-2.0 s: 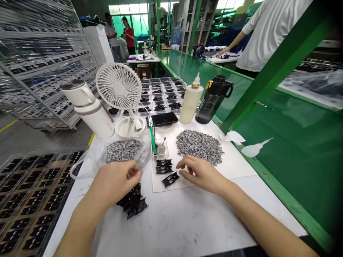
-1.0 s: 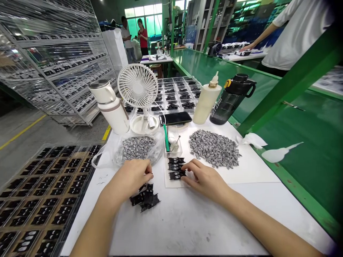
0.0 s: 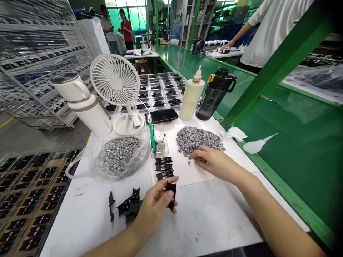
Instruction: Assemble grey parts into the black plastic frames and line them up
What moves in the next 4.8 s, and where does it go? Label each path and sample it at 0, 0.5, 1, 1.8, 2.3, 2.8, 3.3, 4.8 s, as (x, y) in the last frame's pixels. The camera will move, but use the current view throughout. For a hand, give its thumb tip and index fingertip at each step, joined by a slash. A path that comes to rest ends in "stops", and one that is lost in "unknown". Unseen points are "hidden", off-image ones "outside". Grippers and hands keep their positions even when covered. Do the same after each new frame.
black plastic frame: (171, 195) (175, 203) (170, 188) (174, 189) (174, 191) (177, 195) (177, 193) (175, 191)
small grey part: (189, 158) (176, 194) (172, 183) (173, 190) (172, 191) (175, 196) stops
left hand: (173, 189)/(176, 179) (177, 192)/(173, 194) (166, 182)/(164, 170) (180, 205)/(170, 176) (181, 209)/(171, 176) (182, 213)/(175, 179) (183, 213)/(171, 179) (181, 210)/(169, 179)
right hand: (197, 159)/(190, 158) (181, 191)/(177, 193) (177, 183)/(173, 183) (176, 189)/(174, 189) (177, 190)/(175, 190) (179, 193)/(179, 186) (179, 193)/(177, 194) (178, 192)/(177, 189)

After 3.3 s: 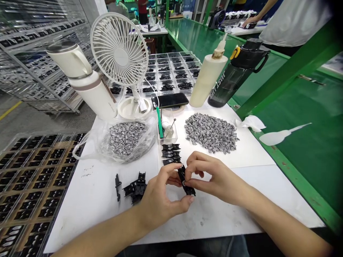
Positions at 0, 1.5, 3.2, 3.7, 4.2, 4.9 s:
black plastic frame: (186, 181) (185, 178) hidden hidden outside (202, 183)

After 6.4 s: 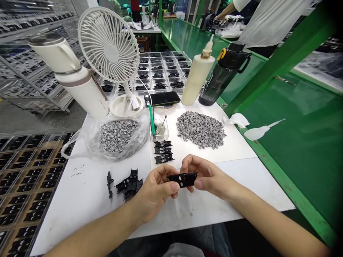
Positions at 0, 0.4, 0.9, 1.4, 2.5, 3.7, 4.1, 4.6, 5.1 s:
black plastic frame: (183, 180) (186, 181) (185, 180) (185, 181) (178, 173) (178, 176) stops
small translucent squeeze bottle: (256, 133) (256, 133) (256, 133) (256, 133) (271, 142) (218, 182) stops
small grey part: (181, 180) (185, 181) (183, 181) (183, 181) (176, 172) (176, 176) stops
left hand: (181, 185)/(177, 174) (183, 185)/(181, 175) (182, 183)/(179, 177) (182, 186)/(177, 181) (176, 175)/(170, 173) (176, 179)/(170, 175) stops
right hand: (195, 185)/(185, 169) (200, 185)/(190, 169) (197, 186)/(190, 171) (198, 187)/(192, 172) (248, 138)/(256, 126) (203, 180)/(195, 182) (203, 181)/(196, 183) stops

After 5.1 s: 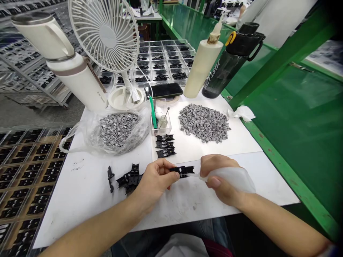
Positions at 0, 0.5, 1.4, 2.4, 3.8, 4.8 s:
small translucent squeeze bottle: (231, 179) (234, 181) (272, 128) (265, 127) stops
thin metal pin tool: (166, 114) (166, 114) (166, 114) (165, 111) (196, 154) (164, 115)
left hand: (181, 172)/(175, 170) (181, 173)/(177, 169) (181, 169)/(175, 166) (176, 168)/(170, 163) stops
right hand: (208, 176)/(203, 179) (211, 179)/(204, 183) (271, 129)/(265, 122) (163, 106)/(161, 110) (207, 140)/(202, 145) (176, 115)/(173, 110)

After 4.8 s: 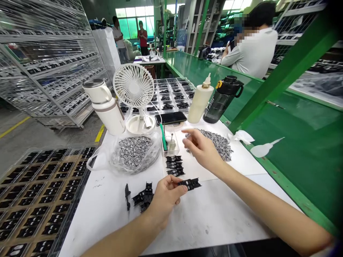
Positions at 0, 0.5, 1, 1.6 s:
black plastic frame: (190, 184) (189, 181) (197, 184) (195, 187)
small grey part: (187, 184) (188, 181) (198, 182) (197, 184)
left hand: (189, 185)/(181, 183) (188, 183)/(183, 180) (198, 198)/(192, 183) (195, 200)/(188, 187)
right hand: (184, 142)/(181, 137) (196, 173)/(194, 174) (210, 180)/(209, 180) (210, 186)/(209, 188)

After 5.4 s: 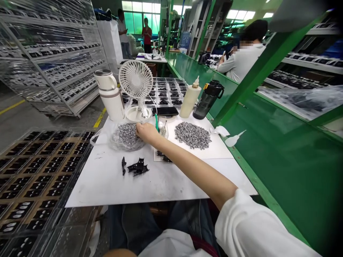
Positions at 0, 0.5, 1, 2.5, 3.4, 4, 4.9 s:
black plastic frame: (168, 159) (168, 159) (172, 158) (171, 157) (171, 157) (171, 158) (176, 169)
small grey part: hidden hidden hidden (169, 158) (169, 158) (170, 158) (175, 169)
small grey part: hidden (146, 123) (182, 139) (174, 156) (172, 156) (172, 157) (178, 171)
right hand: (136, 131)/(139, 129) (150, 128)/(145, 123) (184, 141)/(182, 140) (176, 155)/(175, 155) (174, 157)/(174, 156) (174, 158)/(174, 157) (184, 171)/(175, 163)

